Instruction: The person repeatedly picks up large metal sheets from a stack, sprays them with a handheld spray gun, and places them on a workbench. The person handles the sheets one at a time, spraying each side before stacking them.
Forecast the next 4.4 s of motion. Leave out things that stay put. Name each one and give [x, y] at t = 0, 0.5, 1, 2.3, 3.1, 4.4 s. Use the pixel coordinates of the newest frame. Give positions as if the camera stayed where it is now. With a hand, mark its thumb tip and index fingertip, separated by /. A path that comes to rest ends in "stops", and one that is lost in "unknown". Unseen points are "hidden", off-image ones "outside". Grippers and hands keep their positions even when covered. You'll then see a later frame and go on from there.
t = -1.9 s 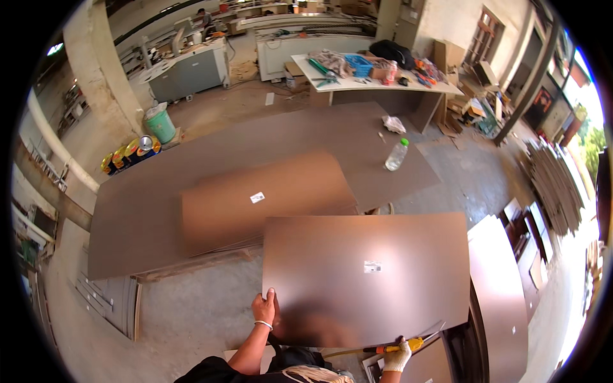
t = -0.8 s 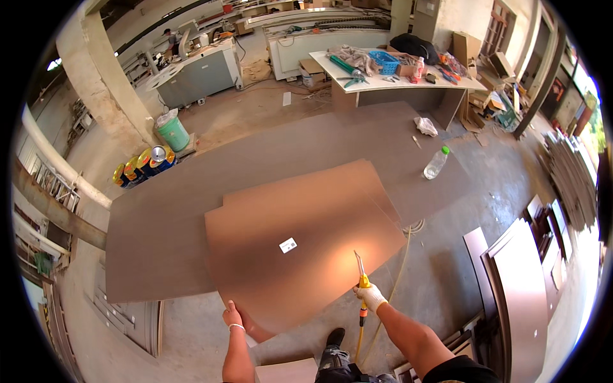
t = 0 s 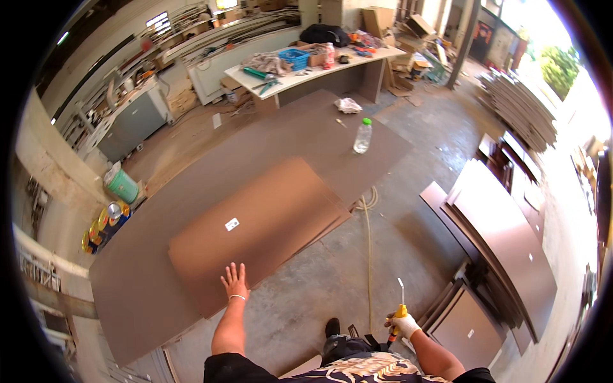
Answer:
yellow spray gun with hose: [401, 312] [442, 374] outside [444, 341] outside [396, 371]
brown metal sheet with label: [466, 330] [466, 330] [466, 330] [458, 342] [452, 342] [452, 342]
left hand: [243, 289]/[236, 265] [239, 285]/[227, 259] [333, 329]/[330, 325] [410, 351]/[402, 346] [399, 323]/[389, 323] [398, 326]/[391, 325]
right hand: [385, 321]/[385, 317] [434, 367]/[433, 366] outside [444, 344]/[438, 349] outside [398, 377]/[396, 381]

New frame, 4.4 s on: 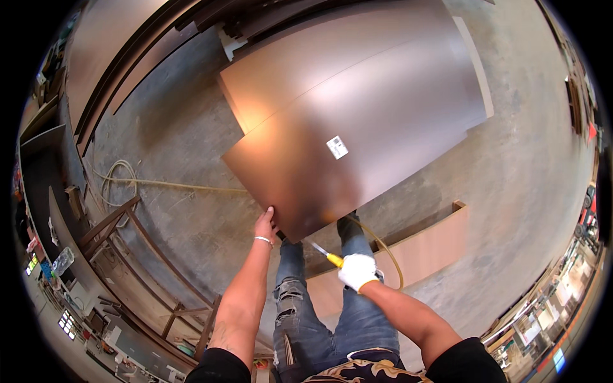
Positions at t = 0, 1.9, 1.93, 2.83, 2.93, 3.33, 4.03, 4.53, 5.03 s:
yellow spray gun with hose: [335, 259] [409, 232] [411, 233] [425, 215] [430, 195] [393, 170] [357, 174] [156, 291] [143, 309]
brown metal sheet with label: [354, 137] [532, 161] [523, 164] [356, 189] [345, 193] [291, 241] [202, 306] [171, 356] [182, 368]
left hand: [270, 207]/[270, 207] [532, 174]/[519, 167] [521, 173]/[507, 165] [224, 251]/[233, 249] [221, 257]/[231, 255] [208, 308]/[220, 306] [205, 332]/[219, 327] [227, 366]/[234, 360] [242, 374]/[249, 368]
right hand: [347, 265]/[353, 265] [401, 244]/[395, 243] [404, 241]/[398, 240] [407, 218]/[410, 213] [412, 196]/[416, 193] [377, 175]/[376, 178] [335, 192]/[335, 175] [169, 298]/[156, 291] [155, 315]/[148, 310]

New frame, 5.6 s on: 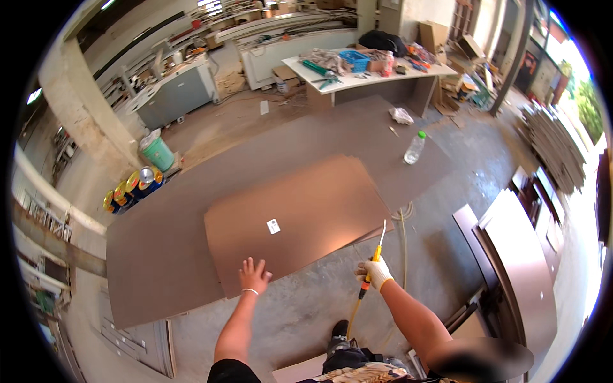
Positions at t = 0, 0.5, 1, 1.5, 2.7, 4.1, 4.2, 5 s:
yellow spray gun with hose: [376, 256] [472, 357] outside [430, 356] outside [416, 381] [416, 382] outside
brown metal sheet with label: [295, 222] [324, 219] stops
brown metal sheet with label: [476, 359] [476, 359] [476, 359] [476, 359] [476, 359] [461, 359] stops
left hand: [272, 275]/[262, 262] [281, 265]/[272, 245] [371, 327]/[369, 324] [397, 370]/[395, 366] [419, 333]/[416, 325] [431, 342]/[424, 339] [431, 343]/[424, 340] [426, 347]/[419, 343]
right hand: [369, 265]/[376, 258] [457, 352]/[459, 353] outside [426, 359]/[423, 359] outside outside outside outside

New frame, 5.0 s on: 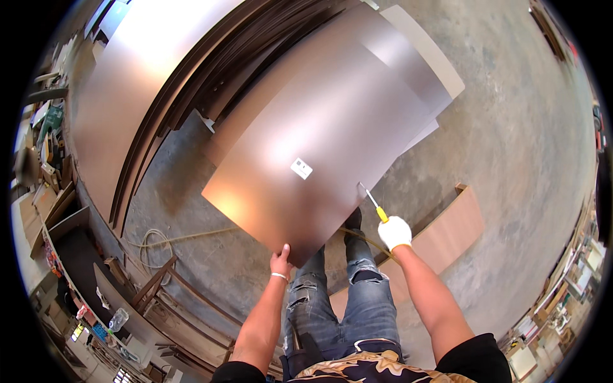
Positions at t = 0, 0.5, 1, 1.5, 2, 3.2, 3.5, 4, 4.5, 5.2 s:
yellow spray gun with hose: [382, 214] [359, 202] [351, 113] [370, 224] [363, 280] [396, 191] [420, 166] [262, 239] [180, 330] [188, 346]
brown metal sheet with label: [316, 153] [309, 171] [306, 176] [305, 176] [300, 189] [281, 260] [283, 269] [207, 350] outside outside
left hand: [286, 244]/[285, 243] [281, 274]/[281, 271] [276, 280]/[278, 279] [268, 280]/[269, 278] [256, 282]/[266, 274] [248, 337]/[260, 342] [260, 334]/[272, 334] [260, 371]/[268, 363] outside/[302, 380] outside
right hand: [380, 224]/[384, 228] [367, 211]/[370, 213] [357, 122]/[361, 130] [378, 225]/[381, 228] [373, 282]/[375, 277] [385, 192]/[394, 184] [398, 179]/[404, 166] [257, 254]/[255, 241] [193, 335]/[188, 333] [199, 351]/[194, 343]

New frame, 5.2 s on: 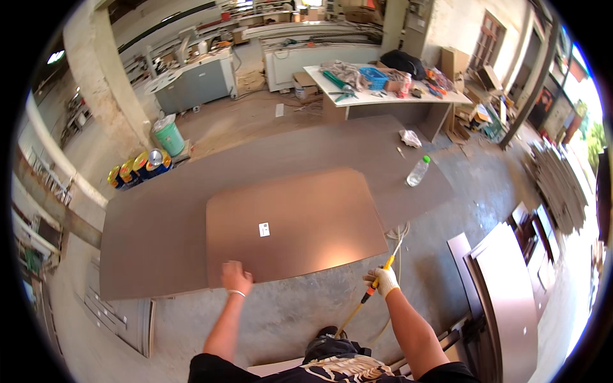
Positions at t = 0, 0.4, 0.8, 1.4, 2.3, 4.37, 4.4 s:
yellow spray gun with hose: [388, 263] [440, 340] outside outside outside outside outside
brown metal sheet with label: [292, 227] [307, 218] [307, 218] [307, 218] hidden hidden hidden
left hand: [254, 274]/[248, 265] [304, 267]/[304, 241] [293, 254]/[297, 231] outside [404, 367]/[399, 362] [394, 361]/[391, 355] [394, 361]/[391, 355]
right hand: [379, 271]/[383, 267] [426, 336]/[427, 341] outside outside outside outside outside

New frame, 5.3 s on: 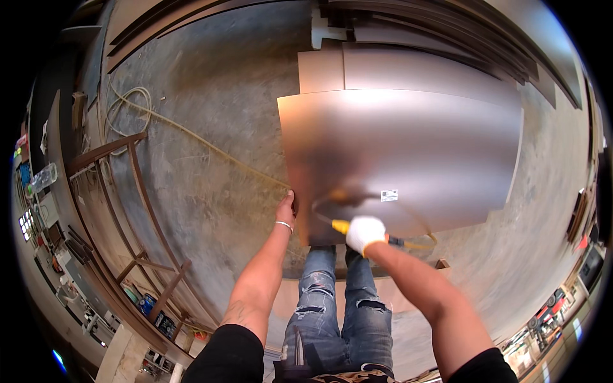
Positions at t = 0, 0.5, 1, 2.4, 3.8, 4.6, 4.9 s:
yellow spray gun with hose: [341, 226] [431, 176] [391, 219] [440, 269] [396, 222] [110, 250] [103, 261]
brown metal sheet with label: [397, 163] [400, 164] [405, 168] [503, 289] [167, 261] [129, 320] [111, 338]
left hand: [291, 189]/[298, 193] [302, 208]/[305, 214] [301, 199]/[297, 202] [293, 258]/[285, 249] [183, 331]/[192, 327] [190, 344]/[197, 340] [165, 344]/[167, 344]
right hand: [355, 231]/[357, 231] [421, 190]/[422, 198] [397, 231]/[399, 235] [432, 264]/[433, 265] [365, 220]/[355, 217] [119, 259]/[118, 255] [113, 270]/[112, 265]

